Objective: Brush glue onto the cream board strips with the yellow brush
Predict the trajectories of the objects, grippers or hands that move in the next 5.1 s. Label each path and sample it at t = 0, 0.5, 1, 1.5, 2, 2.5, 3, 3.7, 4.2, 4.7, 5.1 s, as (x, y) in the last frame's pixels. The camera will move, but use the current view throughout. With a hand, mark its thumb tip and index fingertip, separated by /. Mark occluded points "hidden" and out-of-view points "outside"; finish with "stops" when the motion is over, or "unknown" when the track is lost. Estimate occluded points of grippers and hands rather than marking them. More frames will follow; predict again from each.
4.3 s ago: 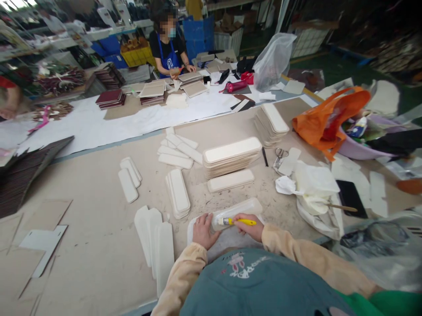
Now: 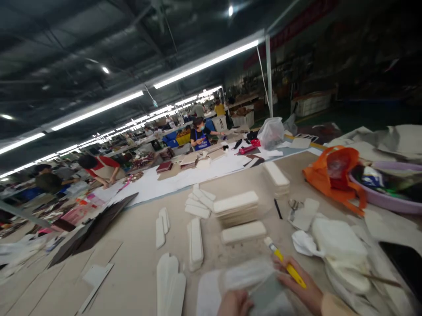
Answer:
yellow glue brush: (287, 264) (294, 273) (276, 257) (274, 257) (275, 256) (277, 256) (280, 260) (279, 257) (287, 259) stops
beige board strip: (245, 273) (245, 273) (245, 273) (245, 273) (245, 273) (245, 273) (245, 273) (240, 263) (248, 260) stops
cream padding strip: (265, 293) (260, 295) (247, 273) (247, 273) (246, 272) (247, 272) (248, 272) (240, 260) (247, 257) stops
left hand: (244, 295)/(240, 291) (238, 303)/(235, 302) (226, 280)/(221, 277) (226, 281)/(220, 276) (226, 279)/(221, 275) (226, 278)/(221, 275) (226, 281)/(222, 281) (227, 244)/(226, 247) (221, 253)/(222, 252) (223, 261)/(222, 261) (223, 262)/(223, 259)
right hand: (280, 274)/(282, 271) (287, 279)/(293, 280) (267, 260)/(274, 263) (265, 259)/(272, 262) (269, 259)/(272, 260) (273, 264)/(274, 260) (274, 266)/(278, 265) (271, 263)/(279, 261) (276, 260)/(287, 262) stops

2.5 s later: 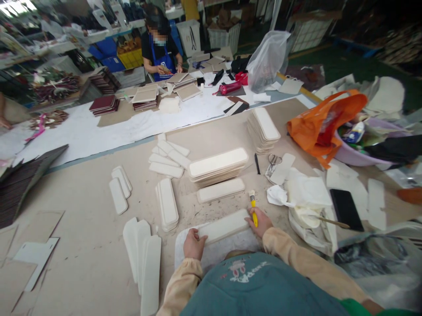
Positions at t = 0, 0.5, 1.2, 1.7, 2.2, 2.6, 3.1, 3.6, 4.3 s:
yellow glue brush: (254, 212) (257, 215) (263, 220) (275, 226) (276, 224) (276, 223) (274, 217) (261, 191) (250, 179)
beige board strip: (224, 228) (224, 228) (226, 237) (233, 231) (234, 233) (234, 232) (232, 229) (227, 201) (221, 188)
cream padding strip: (224, 226) (225, 228) (226, 236) (234, 230) (234, 232) (235, 231) (233, 227) (227, 199) (221, 187)
left hand: (204, 235)/(198, 233) (203, 238)/(200, 239) (214, 231)/(211, 228) (201, 229)/(202, 225) (204, 236)/(203, 233) (204, 236)/(203, 230) (205, 231)/(204, 226) (206, 205)/(204, 207) (202, 194)/(200, 198)
right hand: (249, 218)/(251, 215) (250, 221)/(254, 219) (256, 228)/(261, 222) (264, 228)/(272, 227) (265, 228)/(274, 226) (265, 228)/(274, 225) (265, 220)/(271, 220) (251, 190)/(258, 191) (242, 179)/(247, 181)

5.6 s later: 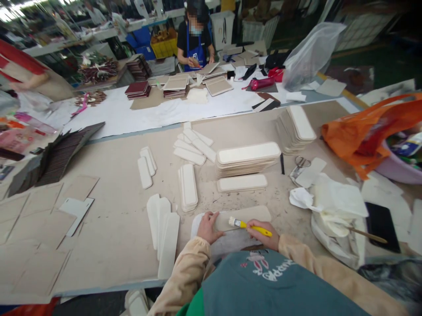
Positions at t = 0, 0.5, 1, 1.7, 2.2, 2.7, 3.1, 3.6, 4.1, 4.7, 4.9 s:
yellow glue brush: (252, 227) (235, 224) (266, 219) (241, 226) (258, 225) (285, 219) (270, 216) (261, 223) (280, 224) (286, 227) (292, 227)
cream padding strip: (168, 245) (168, 245) (168, 245) (168, 245) (168, 245) (168, 245) (168, 245) (168, 245) (168, 245) (171, 231) (170, 229)
left hand: (224, 236)/(219, 213) (223, 233)/(218, 213) (222, 231)/(218, 213) (222, 233)/(219, 213) (222, 232)/(218, 213) (221, 231)/(218, 213) (221, 231)/(219, 213) (222, 232)/(218, 213) (204, 227)/(195, 216) (173, 245)/(170, 237) (165, 245)/(167, 242)
right hand: (248, 229)/(249, 233) (230, 226)/(231, 229) (261, 218)/(259, 221) (238, 227)/(238, 230) (254, 226)/(252, 229) (278, 219)/(276, 221) (260, 215)/(259, 219) (257, 221)/(257, 225) (275, 225)/(275, 223) (279, 227)/(278, 225) (287, 228)/(283, 223)

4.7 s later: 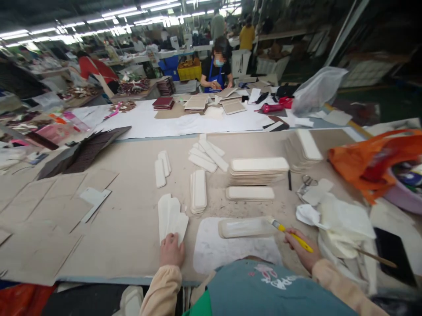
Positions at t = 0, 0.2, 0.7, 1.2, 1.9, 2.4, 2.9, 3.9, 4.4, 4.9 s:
yellow glue brush: (293, 236) (300, 237) (293, 227) (292, 227) (280, 220) (281, 219) (281, 218) (285, 220) (316, 203) (336, 208)
beige board strip: (248, 227) (248, 227) (248, 227) (248, 227) (248, 227) (248, 227) (248, 227) (250, 227) (279, 223) (301, 237)
cream padding strip: (179, 230) (178, 227) (255, 236) (253, 231) (248, 226) (248, 226) (247, 226) (248, 227) (275, 223) (292, 232)
left hand: (181, 241)/(179, 233) (175, 239)/(177, 237) (252, 232)/(250, 239) (230, 232)/(229, 230) (226, 224)/(223, 218) (226, 223)/(224, 221) (226, 223)/(225, 221) (228, 225)/(228, 217) (273, 222)/(268, 224) (294, 228)/(283, 224)
right hand: (287, 235)/(285, 234) (294, 236)/(291, 233) (284, 233)/(290, 233) (283, 227)/(287, 230) (273, 221)/(277, 223) (275, 223)/(277, 222) (275, 225)/(277, 220) (277, 227)/(282, 221) (302, 208)/(313, 207) (319, 207)/(331, 210)

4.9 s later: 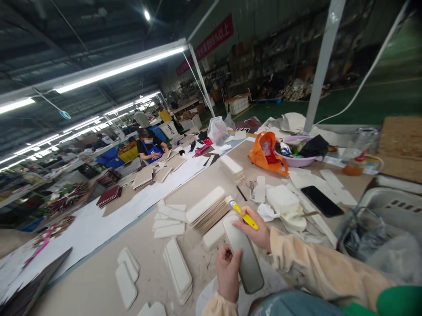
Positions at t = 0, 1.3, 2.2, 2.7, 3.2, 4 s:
yellow glue brush: (244, 215) (267, 196) (263, 197) (261, 200) (260, 209) (241, 207)
beige board strip: (245, 255) (269, 245) (261, 242) (250, 240) (236, 238) (215, 219)
cream padding strip: (244, 254) (262, 238) (258, 240) (252, 239) (241, 240) (220, 225)
left hand: (240, 250)/(236, 250) (272, 272)/(270, 266) (263, 273)/(263, 267) (252, 269)/(250, 262) (231, 263)/(226, 261) unknown
right hand: (236, 223)/(244, 219) (258, 200)/(266, 198) (256, 203)/(263, 199) (253, 203)/(261, 201) (252, 214)/(259, 210) (235, 210)/(241, 209)

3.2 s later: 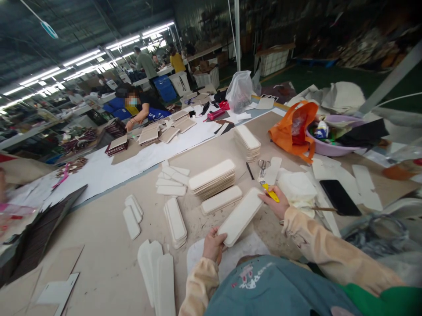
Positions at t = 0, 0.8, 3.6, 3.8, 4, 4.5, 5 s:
yellow glue brush: (270, 192) (247, 185) hidden (342, 218) (343, 217) (341, 218) (292, 227)
beige board strip: (241, 219) (220, 198) hidden hidden hidden hidden hidden
cream padding strip: (241, 217) (221, 198) stops
right hand: (260, 195)/(269, 193) (240, 187)/(246, 187) unknown

